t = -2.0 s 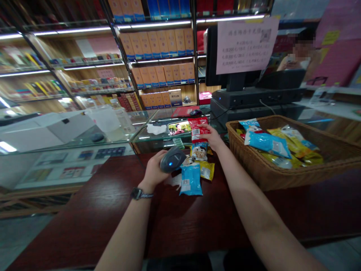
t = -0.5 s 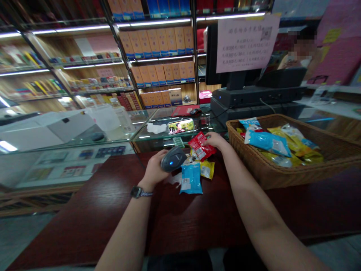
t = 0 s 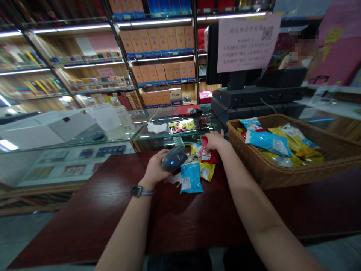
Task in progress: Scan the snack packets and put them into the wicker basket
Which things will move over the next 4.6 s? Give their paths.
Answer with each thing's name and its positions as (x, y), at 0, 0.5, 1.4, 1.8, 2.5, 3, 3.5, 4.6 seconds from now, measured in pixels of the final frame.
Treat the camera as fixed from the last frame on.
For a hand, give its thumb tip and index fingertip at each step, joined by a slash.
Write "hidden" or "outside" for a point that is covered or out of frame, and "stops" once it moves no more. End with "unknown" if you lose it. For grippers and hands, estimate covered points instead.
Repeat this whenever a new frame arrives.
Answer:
red snack packet: (208, 151) (212, 150) (198, 140) (202, 135) (265, 130) stops
light blue snack packet: (212, 153) (212, 153) (212, 153) (212, 153) (212, 153) (213, 157) (203, 140) (223, 102)
right hand: (207, 153)/(205, 138) (209, 142)/(207, 140) (198, 128)/(193, 126) (204, 123)/(200, 120) (239, 107)/(236, 96) (200, 156)/(207, 154) (210, 148)/(202, 140) (225, 112)/(223, 100)

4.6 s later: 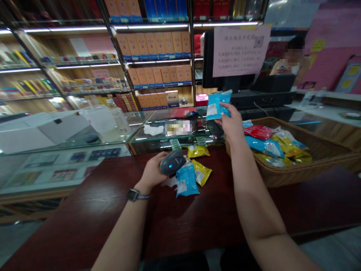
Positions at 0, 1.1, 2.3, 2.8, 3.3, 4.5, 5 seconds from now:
light blue snack packet: (218, 105) (287, 134) stops
yellow snack packet: (198, 151) (196, 153) (195, 147) (195, 147) (195, 147) hidden (279, 144)
right hand: (221, 115)/(219, 104) (198, 157)/(200, 148) (197, 147)/(192, 131) (198, 149)/(189, 138) (198, 149)/(189, 138) (242, 110)/(279, 96) (216, 116)/(219, 111)

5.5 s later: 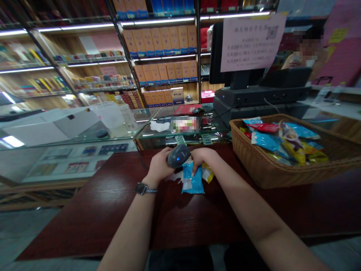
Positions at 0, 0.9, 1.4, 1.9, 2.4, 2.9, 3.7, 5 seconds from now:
grey handheld barcode scanner: (178, 156) (180, 158) (180, 158) (180, 158) (180, 158) (180, 157) (181, 159) (169, 149)
light blue snack packet: (192, 178) (206, 135) (227, 101) (260, 121) stops
yellow snack packet: (208, 172) (208, 172) (208, 172) (208, 172) (204, 170) (209, 154) (206, 134) (314, 140)
light blue snack packet: hidden (193, 157) (193, 157) (193, 157) (193, 157) hidden hidden (181, 155)
left hand: (176, 164)/(178, 158) (179, 165)/(181, 158) (179, 166)/(181, 157) (178, 165)/(181, 158) (177, 165)/(180, 159) (177, 165)/(181, 158) (177, 166)/(182, 160) (170, 157)/(169, 152)
right hand: (189, 175)/(189, 165) (208, 137)/(208, 134) (234, 107)/(231, 94) (221, 126)/(222, 124) (201, 171)/(206, 164) (202, 152)/(201, 148) (205, 131)/(204, 126) (187, 144)/(188, 139)

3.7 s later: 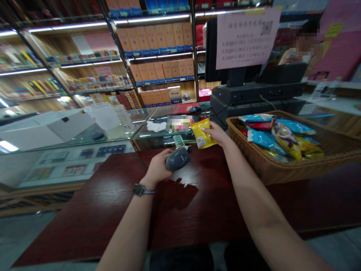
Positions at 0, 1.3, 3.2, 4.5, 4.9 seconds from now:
grey handheld barcode scanner: (178, 159) (165, 149) (176, 158) (172, 157) (174, 160)
yellow snack packet: (203, 133) (310, 136) (310, 136) hidden hidden
light blue snack packet: hidden (179, 154) (196, 132) (288, 122) (288, 122)
left hand: (174, 167)/(179, 159) (167, 157)/(166, 152) (173, 165)/(176, 158) (170, 164)/(175, 156) (171, 166)/(176, 158)
right hand: (202, 130)/(201, 125) (184, 144)/(185, 139) (199, 125)/(197, 127) (193, 151)/(193, 153) (196, 128)/(201, 123)

